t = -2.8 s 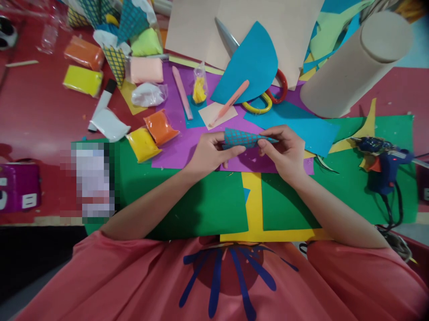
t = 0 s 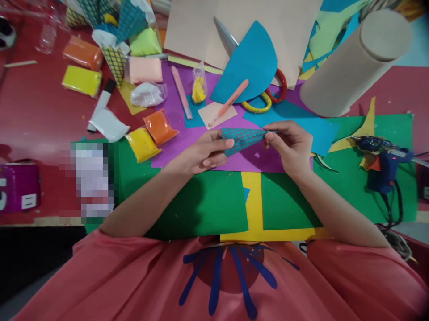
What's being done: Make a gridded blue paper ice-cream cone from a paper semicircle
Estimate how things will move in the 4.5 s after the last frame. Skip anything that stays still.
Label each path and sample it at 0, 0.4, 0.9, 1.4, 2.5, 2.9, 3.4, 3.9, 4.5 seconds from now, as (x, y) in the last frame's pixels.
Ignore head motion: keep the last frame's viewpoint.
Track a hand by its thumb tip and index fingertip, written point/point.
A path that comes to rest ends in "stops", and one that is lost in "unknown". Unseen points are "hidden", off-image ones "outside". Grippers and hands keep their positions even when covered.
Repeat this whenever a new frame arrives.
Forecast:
gridded blue paper cone: (241, 139) (243, 144) (246, 133) (239, 123) (243, 129) (239, 134) (241, 140) (237, 135) (241, 135)
left hand: (242, 142)/(244, 146) (240, 147)/(246, 157) (240, 135)/(235, 143) (227, 125)/(228, 134) (236, 126)/(236, 135) (241, 140)/(239, 140) (249, 150)/(243, 146) (247, 142)/(241, 144) (244, 146)/(249, 142)
right hand: (265, 134)/(264, 131) (265, 137)/(266, 134) (275, 125)/(271, 130) (269, 135)/(268, 130) (263, 140)/(258, 131) (256, 148)/(251, 144) (248, 153)/(243, 137) (254, 148)/(252, 135) (262, 142)/(261, 132)

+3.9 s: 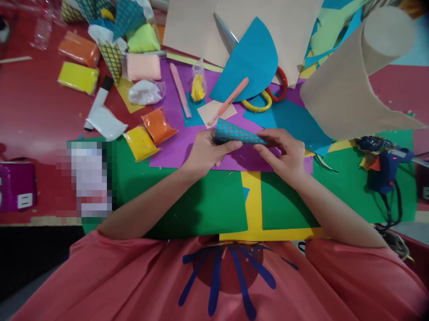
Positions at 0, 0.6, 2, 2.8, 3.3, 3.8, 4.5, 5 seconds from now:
gridded blue paper cone: (237, 134) (241, 134) (240, 130) (244, 146) (238, 165) (240, 152) (239, 149) (243, 150)
left hand: (247, 141)/(241, 143) (243, 145)/(249, 141) (241, 131)/(237, 134) (240, 137)/(233, 143) (245, 145)/(236, 156) (248, 142)/(243, 130) (246, 165)/(245, 150) (256, 172)/(252, 156)
right hand: (254, 147)/(252, 134) (262, 141)/(261, 132) (265, 138)/(260, 134) (248, 154)/(253, 145) (241, 163)/(247, 152) (248, 158)/(253, 154) (248, 164)/(249, 166) (250, 156)/(248, 161)

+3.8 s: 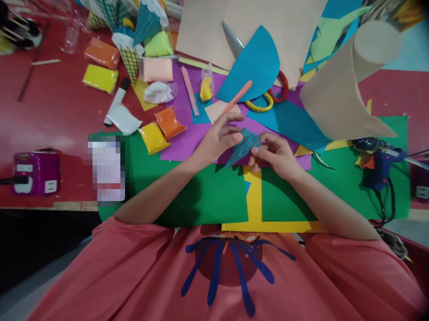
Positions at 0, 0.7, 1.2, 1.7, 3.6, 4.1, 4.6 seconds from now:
gridded blue paper cone: (243, 147) (243, 145) (246, 146) (238, 137) (238, 142) (240, 147) (240, 148)
scissors with red and yellow handles: (262, 86) (262, 86) (262, 86) (261, 86) hidden (293, 177) (288, 178)
left hand: (250, 138)/(246, 128) (248, 160)/(248, 147) (257, 166)/(254, 152) (255, 157)/(247, 146) (246, 137)/(245, 148) (248, 140)/(247, 158) (251, 138)/(244, 162)
right hand: (250, 152)/(255, 150) (250, 158)/(251, 160) (252, 151)/(250, 156) (266, 107)/(262, 101) unknown

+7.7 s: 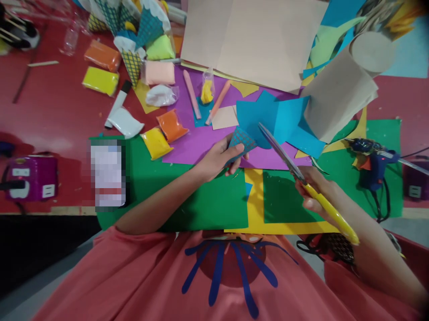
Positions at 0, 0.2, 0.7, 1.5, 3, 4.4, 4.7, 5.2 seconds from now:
gridded blue paper cone: (240, 144) (240, 146) (240, 147) (241, 148) (241, 143) (243, 121) stops
scissors with red and yellow handles: (300, 177) (297, 180) (292, 179) (297, 174) (266, 107) (270, 108) stops
beige tissue roll: (346, 86) (346, 86) (346, 86) (346, 86) (346, 86) (371, 68) (254, 151) (247, 149)
left hand: (251, 143)/(244, 148) (248, 144)/(244, 150) (248, 145)/(245, 153) (248, 145)/(243, 151) (242, 154)/(241, 137) (241, 144)/(244, 134) (248, 160)/(253, 134) (239, 140)/(243, 133)
right hand: (299, 198)/(291, 180) (287, 199)/(291, 177) (282, 205)/(285, 173) (286, 192)/(291, 171) (271, 122)/(271, 107) (367, 71)/(364, 32) (251, 141)/(249, 129) (259, 135)/(264, 149)

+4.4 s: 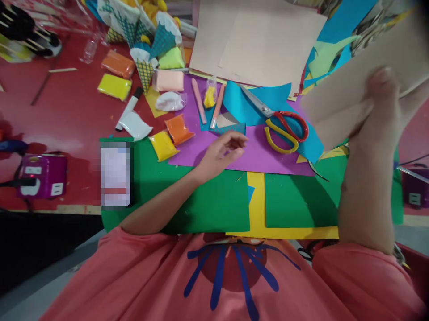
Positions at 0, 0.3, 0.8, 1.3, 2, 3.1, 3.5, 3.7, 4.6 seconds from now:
beige tissue roll: (365, 82) (258, 155) (251, 153) (248, 155) (246, 147) (322, 98) (336, 75) (341, 78) (341, 78)
beige tissue square: hidden hidden hidden hidden (263, 168) (240, 209) (240, 209) (240, 209) (234, 190)
left hand: (245, 149)/(247, 139) (252, 163)/(256, 139) (243, 145)/(246, 138) (240, 140)/(250, 148) (242, 140)/(242, 132) (230, 133)/(230, 119) (232, 140)/(236, 128) (233, 139)/(235, 133) (225, 127)/(225, 125)
right hand: (361, 84)/(358, 50) (254, 146)/(252, 134) (262, 140)/(266, 154) (261, 139)/(252, 145) (253, 164)/(250, 156) (303, 118)/(315, 100) (290, 119)/(295, 99) unknown

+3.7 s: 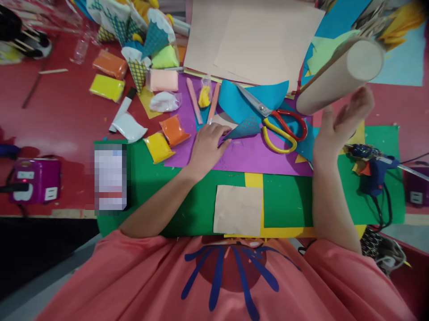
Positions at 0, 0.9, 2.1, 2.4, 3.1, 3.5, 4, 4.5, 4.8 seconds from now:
beige tissue square: (239, 210) (232, 192) (243, 141) (248, 159) (245, 181) (243, 180) (242, 177) stops
left hand: (230, 139)/(232, 133) (222, 128)/(222, 125) (228, 132)/(221, 122) (235, 151)/(235, 143) (232, 194)/(239, 187) (230, 197)/(233, 196) (230, 180)/(226, 187) (229, 172)/(226, 178) (229, 172)/(226, 177)

